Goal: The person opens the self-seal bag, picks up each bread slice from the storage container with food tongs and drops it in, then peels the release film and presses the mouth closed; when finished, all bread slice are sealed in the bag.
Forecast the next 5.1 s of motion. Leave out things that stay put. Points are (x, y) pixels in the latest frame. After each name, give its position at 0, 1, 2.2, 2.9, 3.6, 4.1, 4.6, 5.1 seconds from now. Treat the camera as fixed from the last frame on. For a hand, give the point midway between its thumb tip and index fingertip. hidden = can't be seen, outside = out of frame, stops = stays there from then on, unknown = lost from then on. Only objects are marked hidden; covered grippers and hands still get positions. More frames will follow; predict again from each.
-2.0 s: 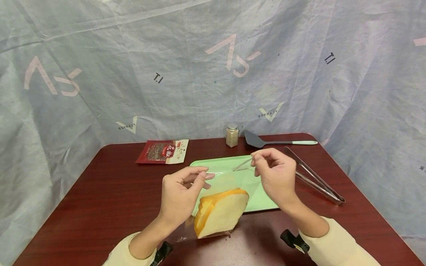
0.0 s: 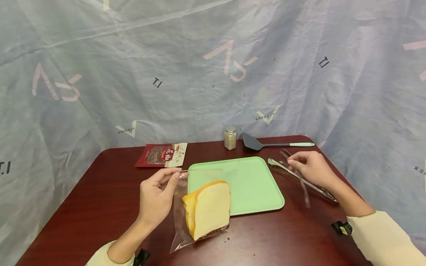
clear self-seal bag with bread slices: (205, 208) (205, 208) (206, 208) (204, 208) (223, 199) (230, 198) (236, 201) (239, 196)
thin translucent release film strip: (300, 180) (326, 180) hidden (321, 176) (321, 176) (321, 176) hidden hidden
left hand: (184, 172) (184, 173) (186, 172) (179, 174) (191, 182) (194, 187) (198, 190) (199, 187)
right hand: (290, 164) (317, 166) (291, 154) (233, 172) (252, 170) (262, 168) (275, 173) (278, 169)

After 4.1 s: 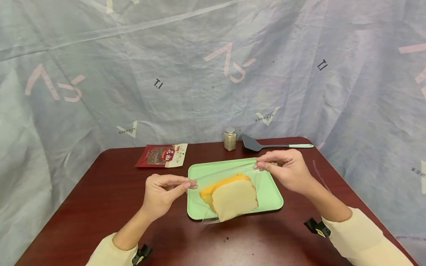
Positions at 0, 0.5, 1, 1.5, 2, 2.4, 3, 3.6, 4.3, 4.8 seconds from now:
clear self-seal bag with bread slices: (228, 194) (234, 196) (237, 192) (232, 188) (236, 188) (255, 191) (258, 193) (269, 188) (248, 193) (244, 191)
left hand: (193, 183) (196, 185) (197, 182) (197, 176) (195, 166) (239, 161) (253, 170) (239, 187) (217, 180) (214, 174)
right hand: (260, 166) (272, 168) (275, 165) (270, 158) (266, 162) (264, 164) (269, 161) (278, 155) (276, 165) (275, 163)

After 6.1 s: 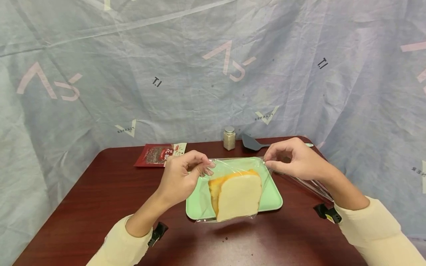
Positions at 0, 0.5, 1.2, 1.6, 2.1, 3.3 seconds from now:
clear self-seal bag with bread slices: (235, 192) (231, 200) (219, 195) (195, 192) (167, 200) (147, 206)
left hand: (212, 167) (215, 172) (197, 169) (169, 173) (132, 181) (132, 170)
right hand: (269, 165) (258, 182) (253, 170) (231, 171) (201, 188) (179, 171)

